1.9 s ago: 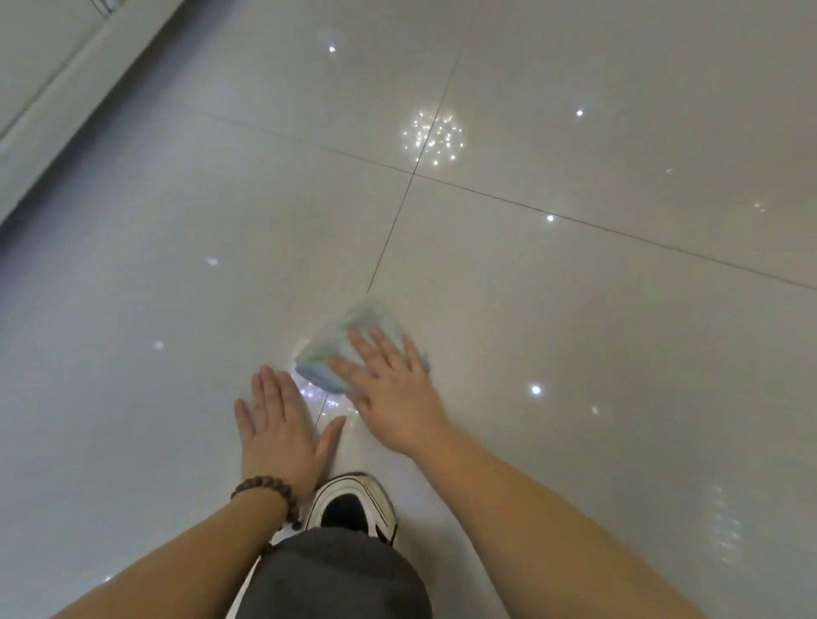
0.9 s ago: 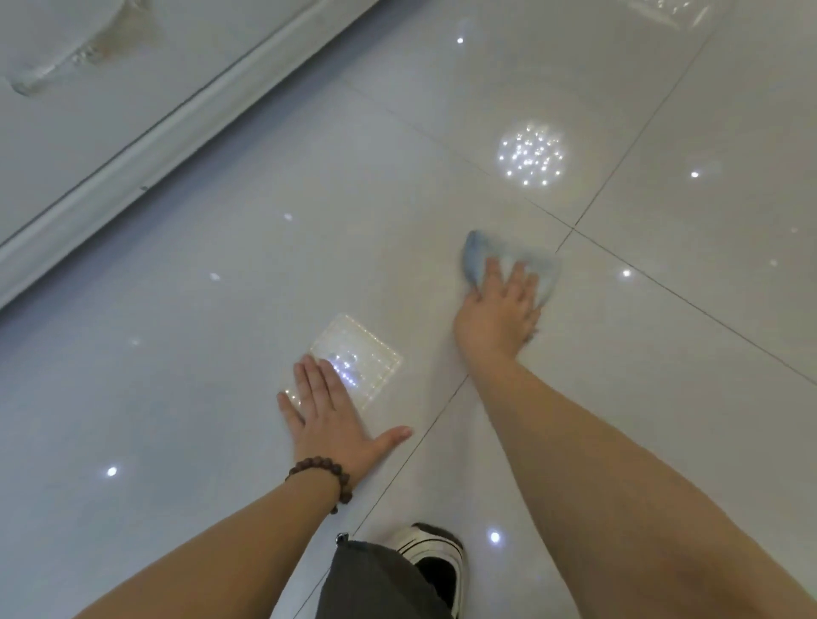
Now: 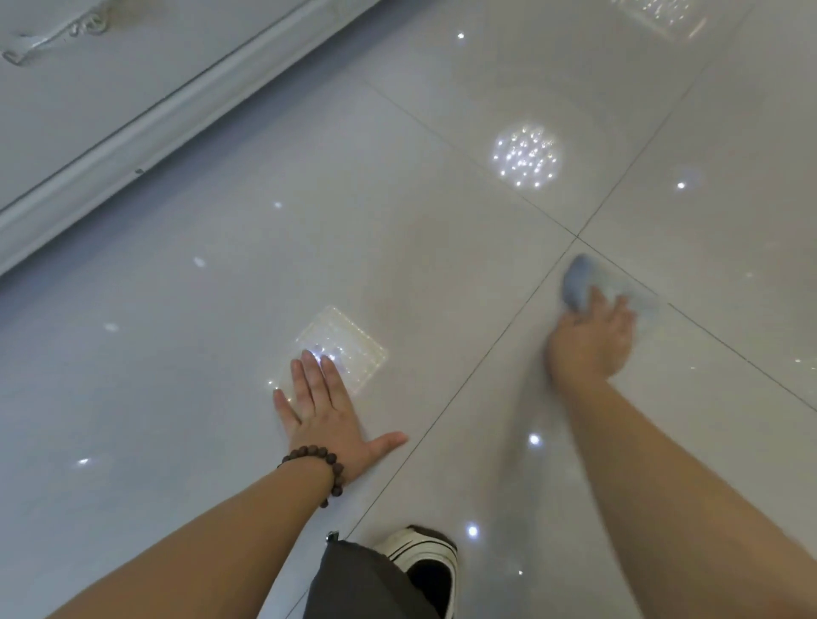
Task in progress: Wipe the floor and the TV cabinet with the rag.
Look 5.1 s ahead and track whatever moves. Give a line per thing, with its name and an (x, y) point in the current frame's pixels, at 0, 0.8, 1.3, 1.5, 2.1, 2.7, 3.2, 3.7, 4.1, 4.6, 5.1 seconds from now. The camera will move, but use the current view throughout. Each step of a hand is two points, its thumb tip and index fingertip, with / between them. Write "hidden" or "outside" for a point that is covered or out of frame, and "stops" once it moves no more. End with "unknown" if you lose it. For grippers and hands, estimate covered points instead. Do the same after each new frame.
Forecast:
light blue-grey rag: (606, 294) (442, 408) (543, 436) (365, 511) outside outside outside outside outside outside outside
left hand: (410, 426)/(316, 358) (358, 415)/(312, 365) (359, 589)/(300, 459) (352, 613)/(300, 461) outside/(506, 481) outside/(591, 542) outside/(593, 544) outside outside outside outside
right hand: (573, 313)/(595, 292) (437, 449)/(427, 406) (504, 457)/(527, 419) (372, 573)/(352, 520) outside outside outside outside outside outside outside

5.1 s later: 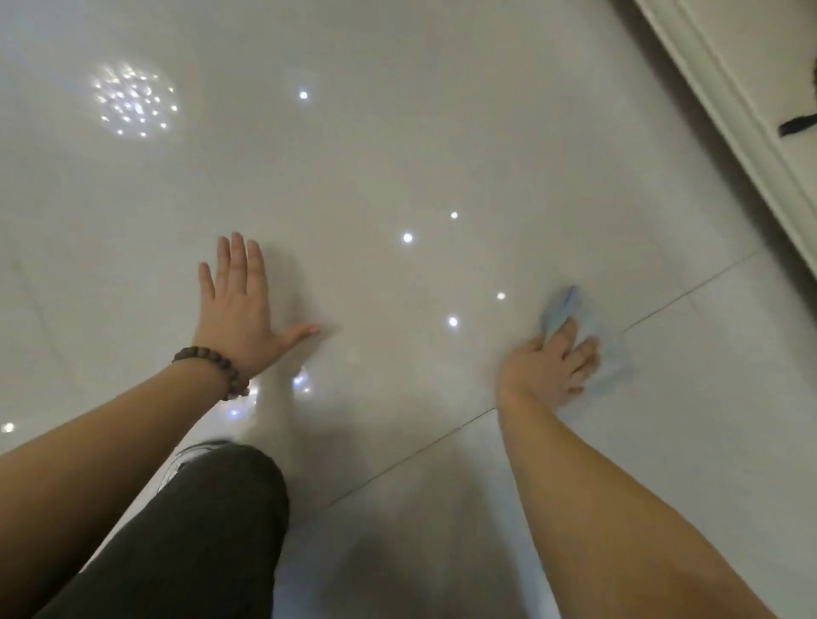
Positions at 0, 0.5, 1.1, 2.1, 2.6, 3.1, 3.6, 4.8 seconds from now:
light blue-grey rag: (583, 337) (492, 296) (274, 347) (296, 449) (429, 391) (371, 430) (406, 412) (669, 535)
left hand: (321, 325)/(246, 245) (216, 515)/(98, 457) (180, 604)/(70, 528) (217, 601)/(127, 508) (335, 498)/(283, 420) (337, 492)/(287, 419) (339, 491)/(289, 418) outside/(89, 613)
right hand: (541, 343)/(574, 324) (466, 318)/(484, 288) (265, 390)/(260, 352) (289, 496)/(284, 450) (415, 427)/(419, 388) (379, 473)/(365, 436) (412, 458)/(400, 421) outside/(677, 522)

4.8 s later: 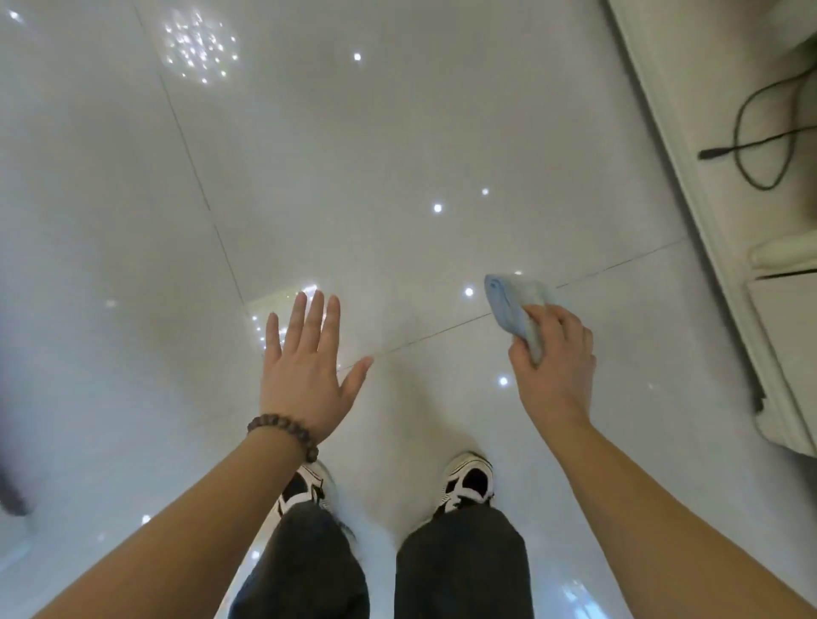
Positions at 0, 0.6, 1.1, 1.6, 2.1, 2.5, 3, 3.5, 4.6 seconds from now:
light blue-grey rag: (520, 313) hidden hidden hidden hidden hidden hidden outside outside

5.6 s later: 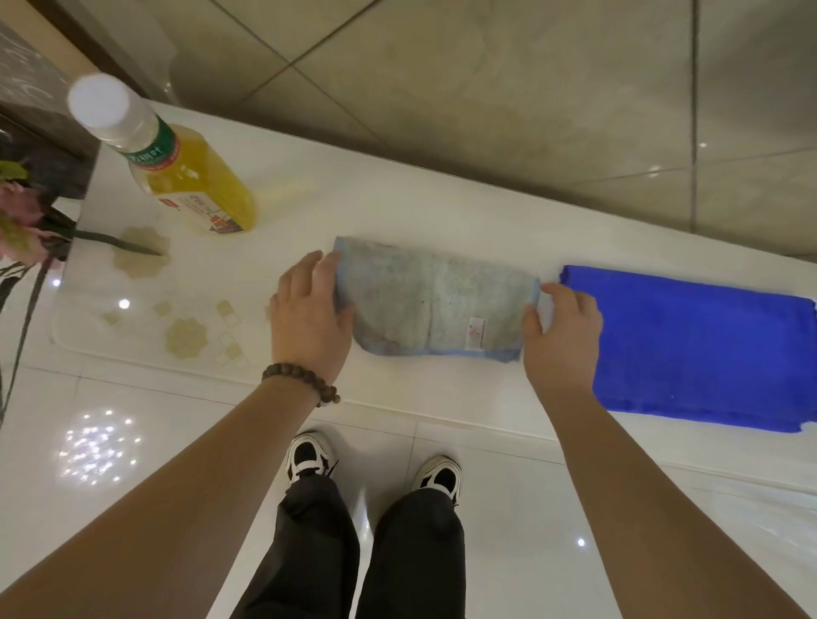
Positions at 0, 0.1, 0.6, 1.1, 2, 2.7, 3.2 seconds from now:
light blue-grey rag: (437, 303) (436, 299) (434, 302) (436, 299) (434, 293) (433, 294) (453, 306)
left hand: (345, 307)/(334, 260) (353, 307)/(362, 263) (344, 292)/(352, 290) (328, 295)/(345, 270) (356, 333)/(357, 311) (343, 303)/(348, 287) (362, 325)/(374, 304)
right hand: (531, 304)/(544, 286) (505, 305)/(520, 281) (515, 318)/(523, 294) (502, 331)/(520, 312) (493, 328)/(491, 329) (495, 345)/(500, 327) (531, 346)/(529, 318)

